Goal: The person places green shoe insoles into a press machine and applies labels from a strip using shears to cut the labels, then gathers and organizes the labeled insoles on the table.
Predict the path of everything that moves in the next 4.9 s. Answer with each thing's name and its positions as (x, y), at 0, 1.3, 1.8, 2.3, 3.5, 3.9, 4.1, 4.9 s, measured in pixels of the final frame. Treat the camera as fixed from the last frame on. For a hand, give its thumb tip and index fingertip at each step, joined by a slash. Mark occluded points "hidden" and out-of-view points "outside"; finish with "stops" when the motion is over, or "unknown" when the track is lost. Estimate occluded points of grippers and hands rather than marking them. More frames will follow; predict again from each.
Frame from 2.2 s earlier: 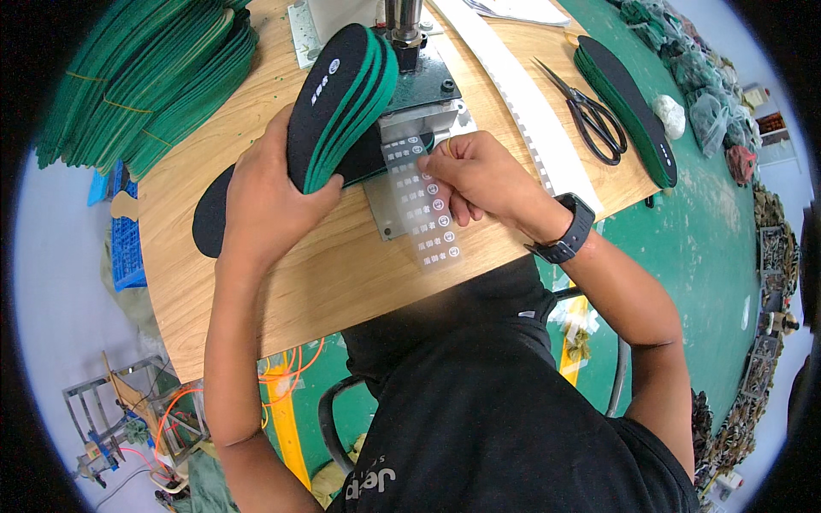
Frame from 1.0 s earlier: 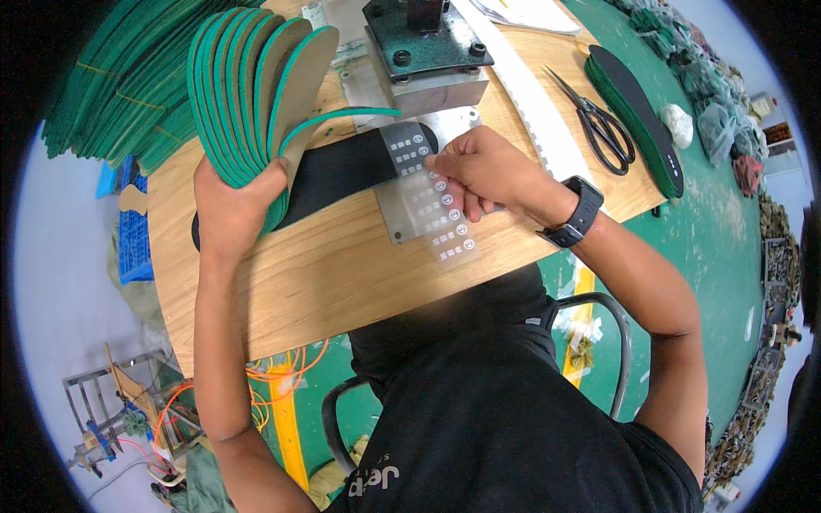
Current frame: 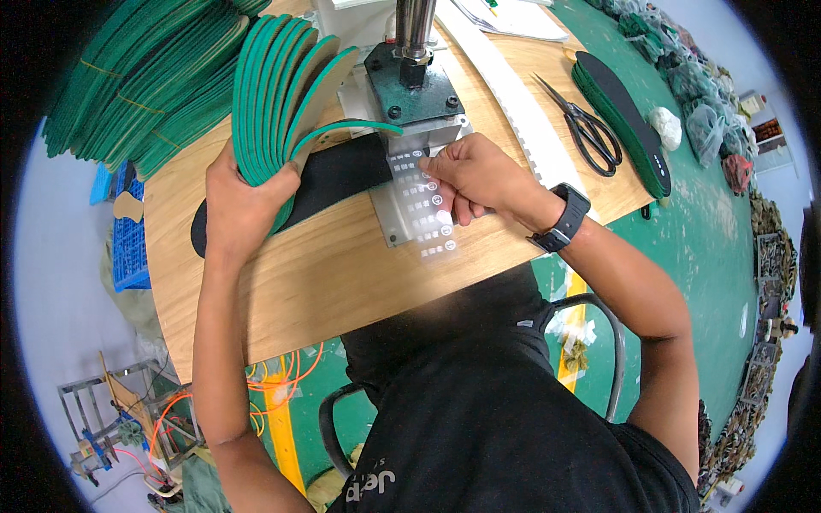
stack of black and green insoles: (285, 147) (313, 147) (330, 150) (299, 200) (312, 258) (248, 253) (217, 250) (211, 257)
stack of black and green insoles: (623, 121) (623, 121) (623, 121) (640, 129) (675, 186) (258, 367) (281, 315) (246, 307)
clear strip of logo labels: (423, 203) (435, 197) (437, 193) (495, 171) stops
left hand: (292, 165)/(279, 147) (323, 170)/(315, 126) (333, 186)/(308, 127) (284, 235)/(264, 189) (224, 274)/(209, 218) (227, 328)/(180, 291) (234, 382)/(134, 305) (240, 359)/(155, 263)
right hand: (422, 162)/(443, 194) (444, 175)/(463, 203) (453, 178)/(457, 197) (624, 80)/(634, 93) (667, 186)/(599, 113) (246, 371)/(234, 261) (303, 297)/(246, 196) (279, 292)/(192, 205)

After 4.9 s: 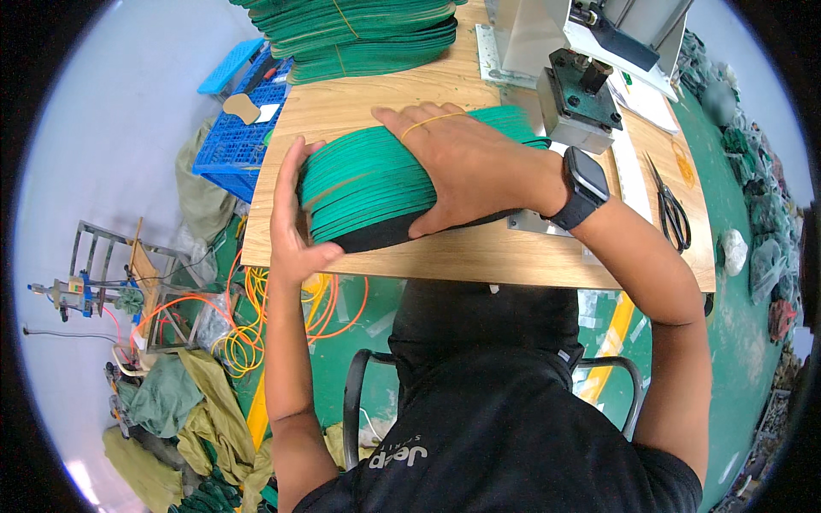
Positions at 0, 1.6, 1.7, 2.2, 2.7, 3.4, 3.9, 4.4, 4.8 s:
stack of black and green insoles: (378, 156) (655, 215) (662, 206) (653, 258) (682, 331) (784, 258) hidden hidden hidden
stack of black and green insoles: (398, 205) (632, 298) (643, 293) (668, 282) (689, 344) (784, 261) hidden hidden hidden
yellow rubber band: (427, 121) (667, 352) (658, 357) (672, 321) (638, 372) hidden hidden hidden hidden
stack of black and green insoles: hidden hidden hidden hidden hidden hidden hidden outside (184, 26)
banded stack of green insoles: hidden hidden hidden hidden hidden hidden outside outside (131, 49)
left hand: (357, 247)/(309, 137) (609, 395)/(630, 384) (602, 395)/(624, 384) (624, 340)/(617, 223) (630, 372)/(661, 304) (403, 162)/(407, 135) outside unknown
right hand: (415, 216)/(384, 109) (625, 312)/(660, 245) (631, 311)/(667, 248) (719, 303)/(738, 274) (664, 384)/(675, 334) unknown

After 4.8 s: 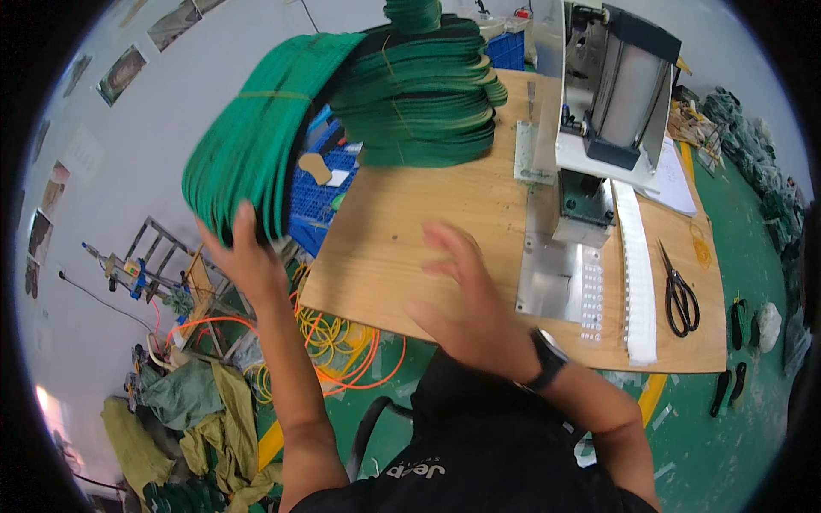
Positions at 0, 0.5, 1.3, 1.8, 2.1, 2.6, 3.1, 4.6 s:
stack of black and green insoles: (280, 128) (447, 277) (448, 233) (413, 345) (420, 375) (495, 265) (482, 284) (509, 302)
banded stack of green insoles: (237, 128) (407, 281) (402, 251) (325, 233) (246, 70) (333, 65) stops
left hand: (243, 205)/(211, 192) (401, 289)/(377, 250) (416, 273)/(393, 218) (280, 257)/(268, 207) (237, 75)/(224, 57) (439, 197)/(463, 123) (447, 309)/(467, 279) (436, 323)/(430, 252)
right hand: (410, 314)/(436, 236) (449, 331)/(492, 266) (453, 292)/(461, 242) (487, 424)/(468, 356) (500, 413)/(487, 336) (524, 332)/(526, 275) (504, 320)/(493, 280) (548, 344)/(565, 287)

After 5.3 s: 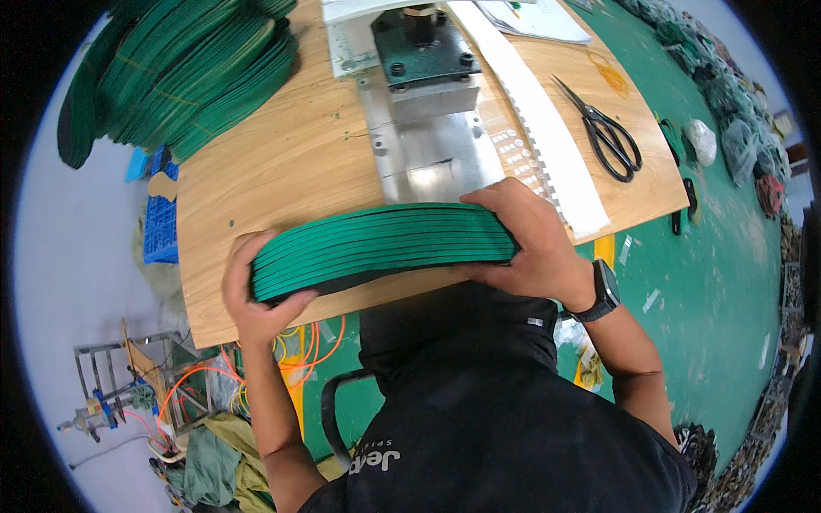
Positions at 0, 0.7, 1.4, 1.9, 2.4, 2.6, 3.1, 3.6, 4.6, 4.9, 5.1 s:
stack of black and green insoles: (382, 248) (385, 236) (383, 229) (382, 229) (383, 226) (381, 234) (380, 252) (382, 235) (400, 253) stops
stack of long white label strips: (539, 122) (539, 122) (539, 123) (536, 123) (545, 124) (537, 98) (558, 129) stops
left hand: (311, 289)/(268, 233) (292, 279)/(257, 225) (292, 274)/(257, 223) (289, 277)/(254, 226) (295, 280)/(255, 226) (302, 295)/(257, 239) (304, 307)/(250, 234) (301, 295)/(265, 237) (223, 279)/(264, 225) (305, 306)/(262, 237) (316, 318)/(246, 234)
right hand: (470, 273)/(463, 194) (510, 118)/(544, 92) (491, 84)/(522, 73) (494, 84)/(520, 84) (507, 82)/(531, 77) (506, 123)/(525, 81) (450, 262)/(440, 185) (461, 259)/(460, 171) (518, 184)/(493, 167) (492, 258)/(506, 186) (496, 263)/(506, 193)

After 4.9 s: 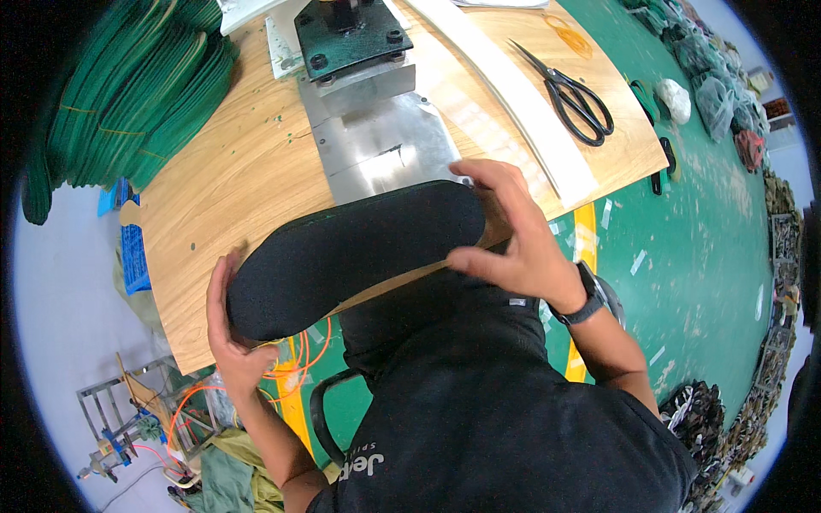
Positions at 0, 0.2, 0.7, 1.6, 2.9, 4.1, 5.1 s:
clear strip of logo labels: (494, 139) (494, 139) (494, 139) hidden (442, 259) (430, 225) (475, 270)
black shears: (570, 96) (570, 96) (570, 96) (570, 96) (570, 96) (512, 296) (587, 112)
stack of black and green insoles: (353, 253) (354, 252) (329, 222) (294, 169) stops
left hand: (269, 320)/(219, 254) (286, 328)/(204, 253) (271, 309)/(210, 230) (245, 240)/(192, 167) (429, 205)/(437, 214) (405, 237)/(373, 183) (467, 224)/(468, 188)
right hand: (456, 246)/(463, 166) (463, 249)/(464, 173) (435, 219)/(438, 140) (394, 140)/(410, 93) (508, 199)/(513, 174) (535, 370)/(495, 277) (588, 128)/(598, 97)

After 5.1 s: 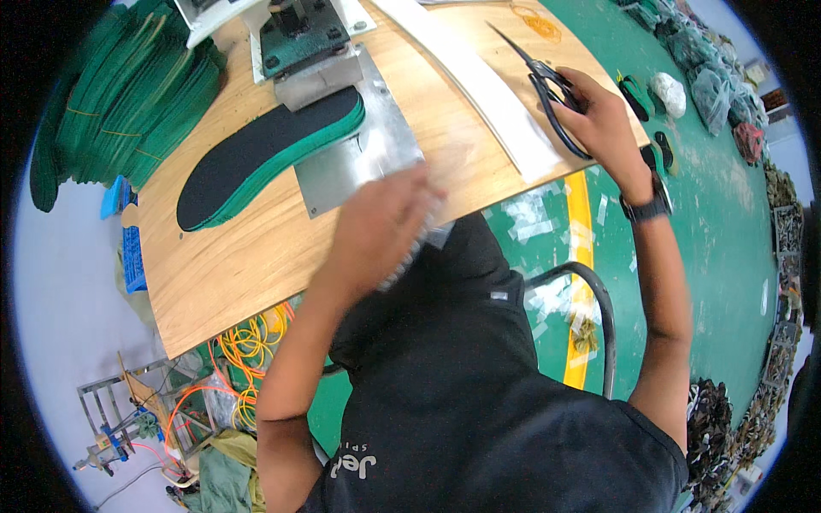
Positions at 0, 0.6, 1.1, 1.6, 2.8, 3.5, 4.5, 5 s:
clear strip of logo labels: (417, 244) (344, 250) (349, 166) (346, 154) (341, 154) (337, 156) (340, 142) (339, 139)
black shears: (549, 92) (532, 74) stops
stack of black and green insoles: (267, 156) (267, 156) (265, 144) (267, 146) (263, 151) (274, 139) (257, 152) (269, 141)
left hand: (418, 204)/(420, 170) (301, 217)/(277, 166) (279, 158)/(260, 111) (290, 159)/(272, 110) (232, 151)/(232, 155) (287, 162)/(269, 116) (229, 139)/(234, 138) (287, 161)/(268, 122)
right hand: (548, 106)/(559, 76) (351, 278)/(357, 270) (344, 137)/(338, 160) (342, 131)/(337, 152) (340, 135)/(337, 159) (336, 130)/(334, 163) (343, 131)/(343, 162) (347, 131)/(348, 160)

